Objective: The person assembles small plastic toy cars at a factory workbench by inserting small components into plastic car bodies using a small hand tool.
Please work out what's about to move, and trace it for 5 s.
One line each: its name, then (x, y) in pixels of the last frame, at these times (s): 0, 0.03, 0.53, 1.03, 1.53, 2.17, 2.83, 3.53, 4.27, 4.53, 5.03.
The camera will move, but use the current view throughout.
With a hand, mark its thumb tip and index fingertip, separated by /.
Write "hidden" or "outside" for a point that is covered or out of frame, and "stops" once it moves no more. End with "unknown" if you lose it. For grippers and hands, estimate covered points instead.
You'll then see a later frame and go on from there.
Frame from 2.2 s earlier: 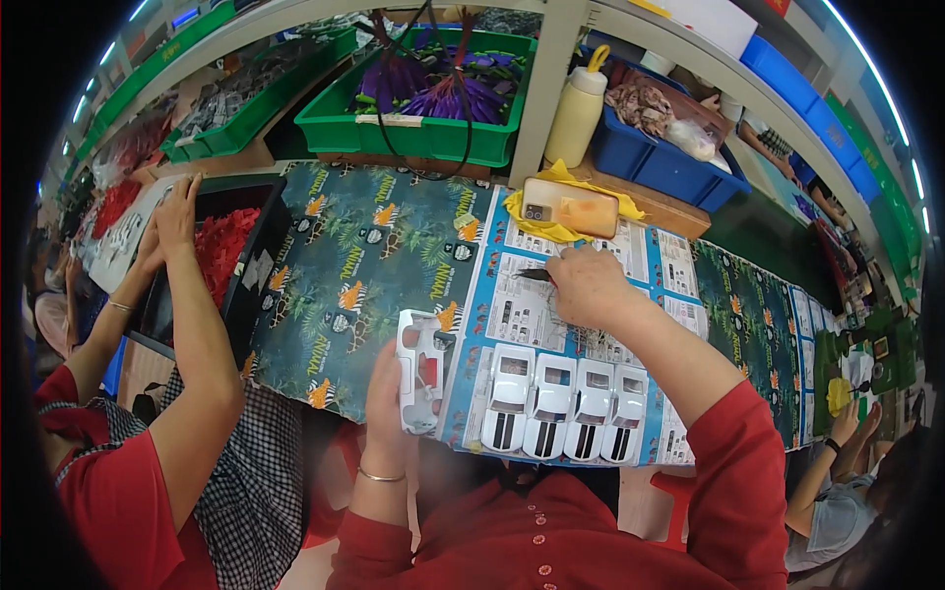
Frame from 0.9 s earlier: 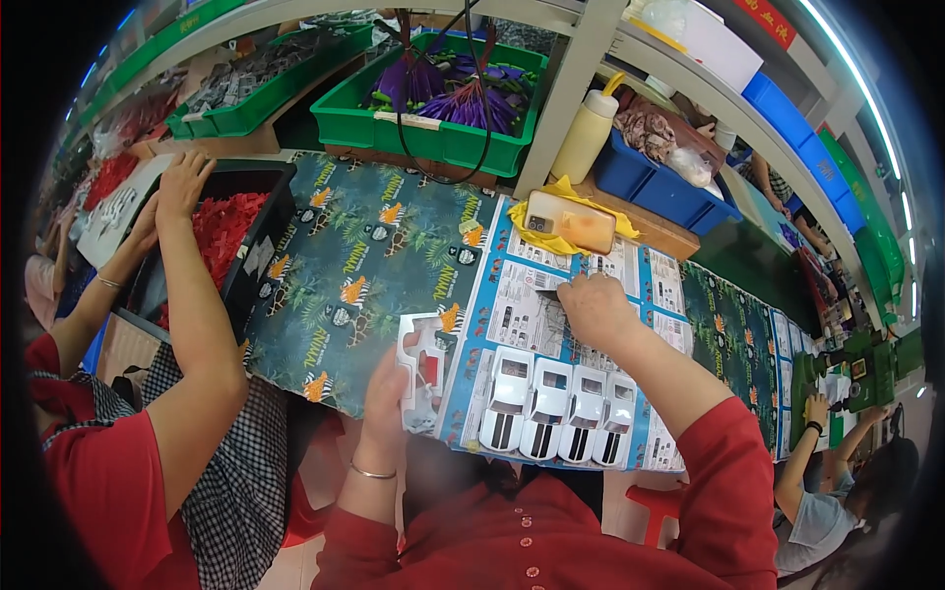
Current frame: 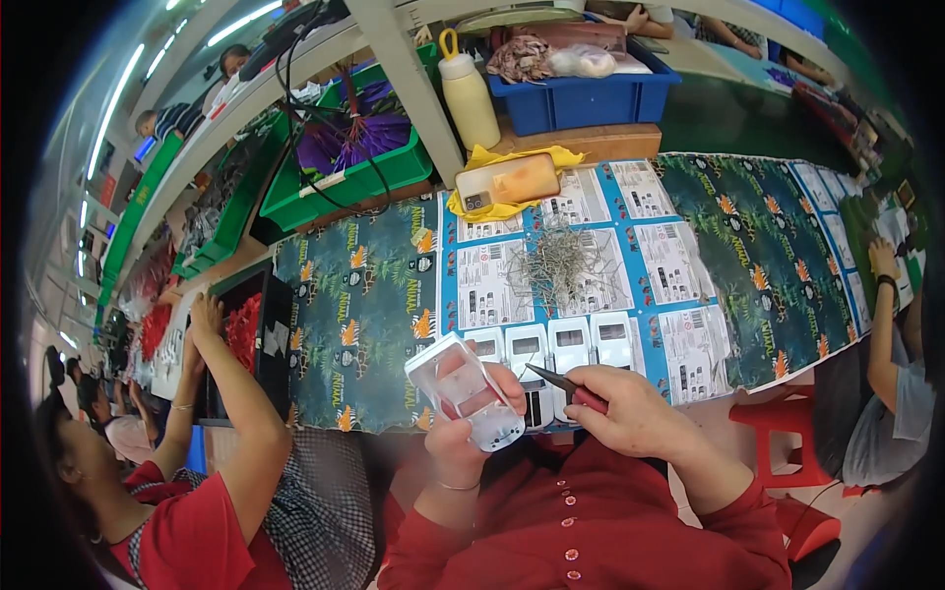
red-handled needle-nose pliers: (570, 389) (570, 389) (595, 389) (576, 396) (568, 396) (552, 384) (547, 379) (546, 376) (577, 348) (631, 308) (636, 292)
white toy car body: (465, 391) (467, 391) (484, 359) (480, 363) (470, 363) (493, 357) (498, 356) (502, 353) (422, 323) (346, 342) (342, 353)
white toy car body: (484, 350) (484, 350) (484, 350) (484, 350) (484, 350) (484, 350) (484, 350) (484, 350) (484, 350) (484, 350) (481, 371)
left hand: (456, 425)/(469, 335) (458, 426)/(470, 336) (469, 389)/(446, 319) (444, 404)/(443, 329) (501, 385)/(446, 327) (509, 388)/(474, 331) (508, 394)/(479, 335) (510, 392)/(484, 331) (440, 358)/(400, 310) (358, 362)/(323, 333) (494, 380)/(476, 341)
right hand: (574, 413)/(569, 390) (574, 414)/(570, 390) (595, 409)/(592, 391) (589, 408)/(586, 394) (584, 409)/(582, 396) (591, 397)/(588, 381) (587, 387)/(587, 378) (588, 382)/(584, 372) (615, 360)/(605, 348) (662, 322)/(655, 310) (665, 313)/(658, 297)

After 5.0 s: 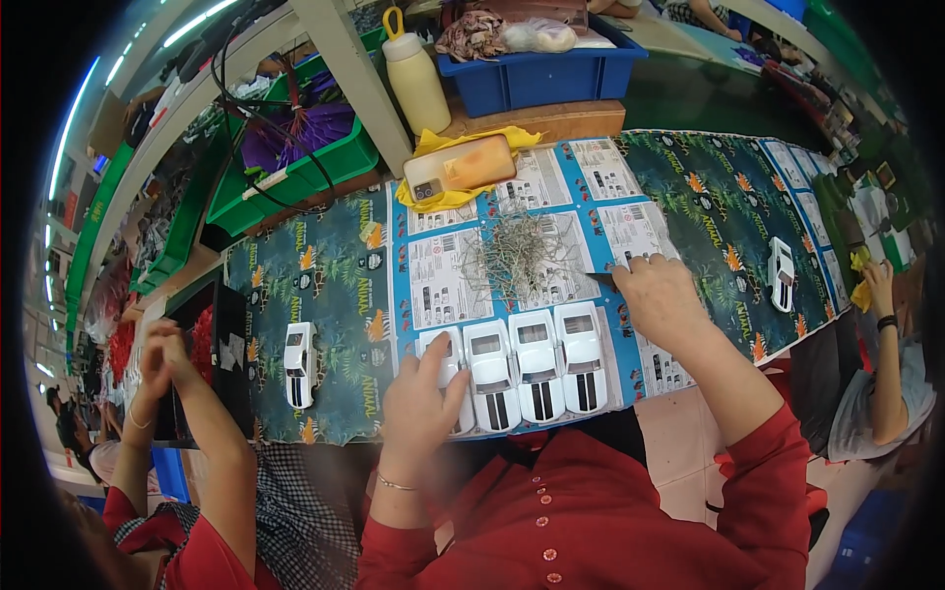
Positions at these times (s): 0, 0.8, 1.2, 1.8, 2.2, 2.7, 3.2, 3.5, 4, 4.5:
red-handled needle-nose pliers: (605, 277) (539, 351) (538, 377) (544, 374) (537, 388) (529, 392) (523, 385) (511, 385) stops
white toy car body: (444, 372) (449, 356) (426, 385) (434, 389) (414, 368) (420, 366) (425, 364) (447, 365) (457, 366) (450, 362)
left hand: (459, 380)/(437, 340) (454, 366)/(454, 314) (444, 419)/(418, 339) (446, 423)/(428, 339) (408, 392)/(383, 329) unknown
right hand: (637, 298)/(629, 282) (585, 360)/(577, 344) (548, 404)/(544, 382) (550, 395)/(548, 383) (551, 404)/(545, 389) (547, 403)/(540, 390) (549, 397)/(544, 388) (554, 400)/(551, 388) (554, 397)/(557, 390) (558, 389)/(558, 385)

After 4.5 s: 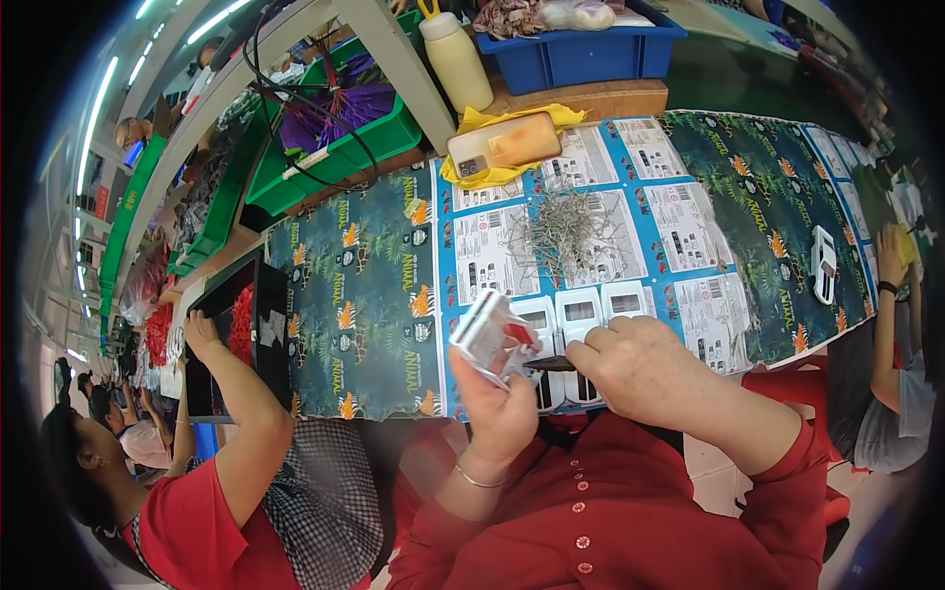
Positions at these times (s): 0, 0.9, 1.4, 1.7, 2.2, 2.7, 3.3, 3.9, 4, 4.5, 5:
red-handled needle-nose pliers: (552, 363) (639, 266) (647, 268) (648, 265) (614, 333) (606, 357) (610, 357) (586, 365) (581, 364) (578, 363) (571, 367)
white toy car body: (495, 338) (340, 338) (340, 338) (340, 338) hidden hidden hidden hidden hidden hidden hidden
white toy car body: (537, 332) (536, 353) (522, 341) (497, 336) (549, 349) (499, 363) (496, 363) (473, 347) (473, 350) (477, 355) (470, 343)
left hand: (515, 374)/(476, 313) (548, 355)/(518, 307) (514, 340)/(502, 298) (475, 331)/(497, 287) (552, 390)/(550, 304) (456, 373)/(521, 309) (452, 362)/(517, 306) (451, 386)/(437, 304) (454, 391)/(439, 306) (459, 398)/(442, 314) (509, 361)/(441, 309)
right hand: (601, 370)/(602, 365) (672, 287)/(668, 271) (678, 287)/(675, 275) (673, 285)/(674, 273) (621, 357)/(626, 335) (613, 386)/(614, 365) (616, 382)/(615, 360) (594, 386)/(598, 369) (592, 385)/(595, 368) (590, 383)/(595, 368) (583, 387)/(588, 372)

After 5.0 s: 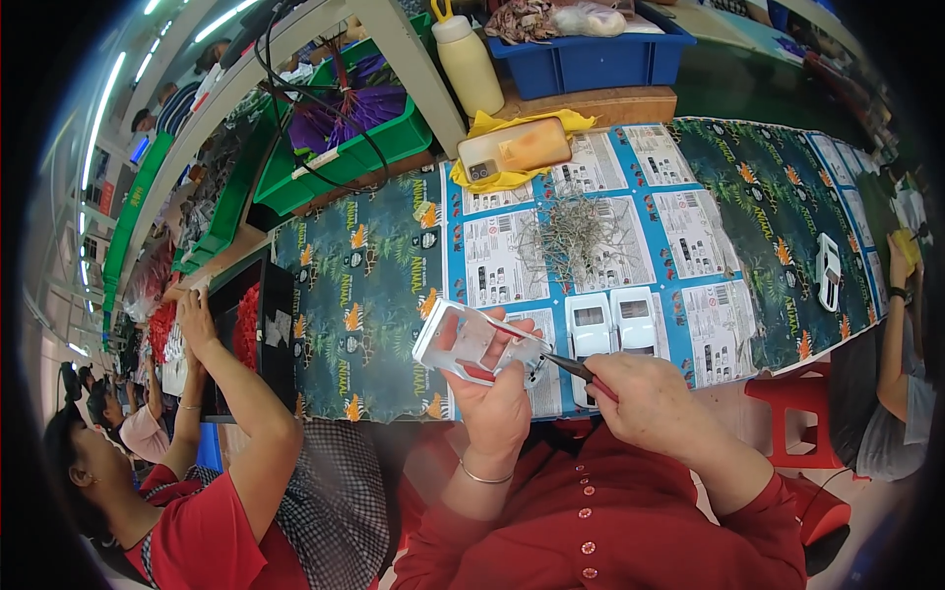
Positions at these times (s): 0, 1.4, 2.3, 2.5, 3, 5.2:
red-handled needle-nose pliers: (580, 370) (572, 369) (575, 370) (572, 370) (653, 312) (582, 353)
white toy car body: (480, 345) (529, 346) (555, 348) (553, 349) (376, 312) hidden
white toy car body: (589, 338) (589, 338) (589, 338) (589, 338) (589, 338) (480, 360)
left hand: (519, 363)/(452, 310) (540, 385)/(515, 323) (555, 388)/(543, 324) (554, 388)/(541, 326) (395, 341)/(358, 308) (441, 359)/(476, 307)
right hand: (592, 390)/(598, 376) (615, 374)/(620, 368) (619, 374)/(616, 367) (618, 372)/(614, 364) (669, 335)/(667, 315) (585, 383)/(591, 357)

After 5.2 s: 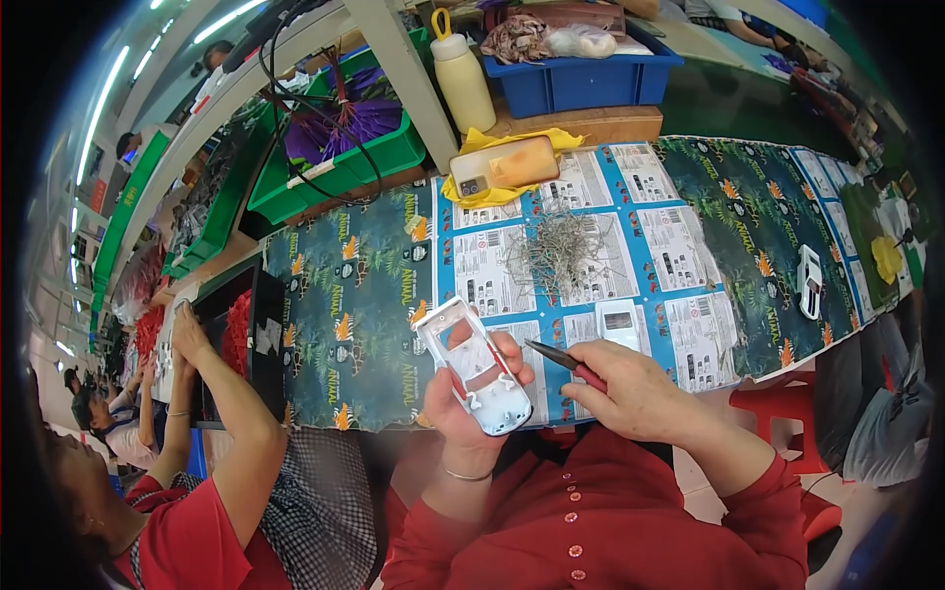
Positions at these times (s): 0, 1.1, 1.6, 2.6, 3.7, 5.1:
red-handled needle-nose pliers: (569, 363) (567, 396) (568, 394) (570, 389) (544, 372) (578, 367)
white toy car body: (474, 366) (477, 352) (483, 349) (477, 356) (490, 353) (446, 327)
left hand: (433, 368)/(466, 318) (444, 365)/(463, 309) (465, 365)/(467, 309) (503, 400)/(456, 315) (515, 383)/(466, 331) (471, 363)/(430, 311)
right hand: (572, 392)/(577, 367) (593, 407)/(587, 394) (597, 404)/(590, 393) (594, 402)/(594, 391) (586, 393)/(590, 375) (612, 378)/(611, 364)

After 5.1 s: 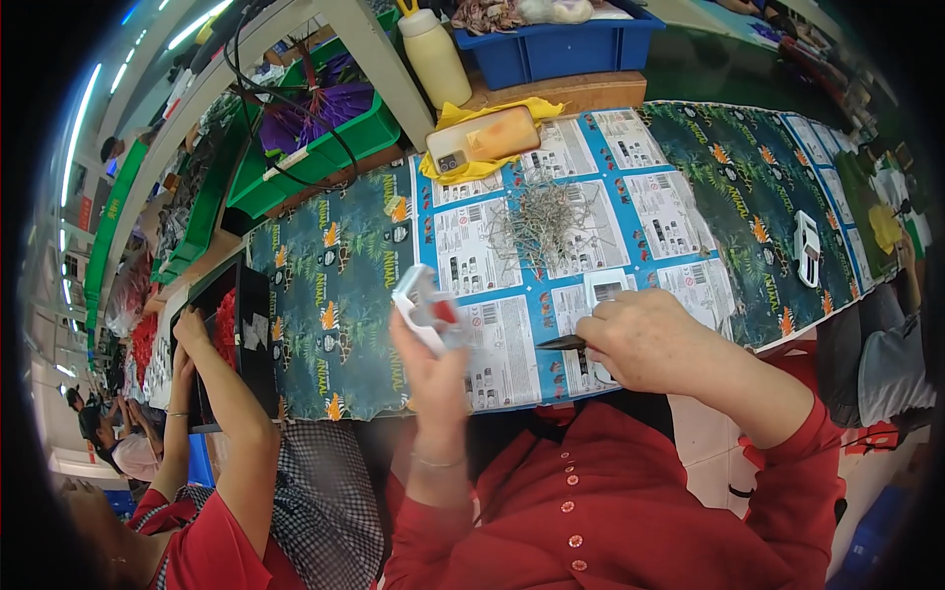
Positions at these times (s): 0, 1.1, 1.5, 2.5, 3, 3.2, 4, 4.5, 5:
red-handled needle-nose pliers: (567, 342) (628, 251) (606, 234) (589, 361) (597, 359) (599, 363) (570, 367) (567, 357) (554, 356)
white toy car body: (425, 310) (344, 326) (344, 326) hidden hidden hidden hidden hidden hidden
white toy car body: (607, 292) (568, 314) (495, 336) (498, 348) (502, 343) (483, 324) (475, 328) (481, 330) (494, 332)
left hand: (457, 345)/(411, 294) (564, 347)/(555, 298) (486, 352)/(496, 300) (468, 387)/(494, 308) (470, 384)/(494, 307) (473, 364)/(453, 299) (476, 373)/(445, 301) (514, 363)/(452, 301) (521, 371)/(477, 307)
right hand: (603, 352)/(601, 338) (657, 270)/(642, 243) (642, 237)/(629, 232) (593, 385)/(591, 363) (601, 379)/(596, 361) (603, 380)/(599, 368) (591, 383)/(586, 367) (594, 375)/(585, 359) (595, 367)/(598, 357)

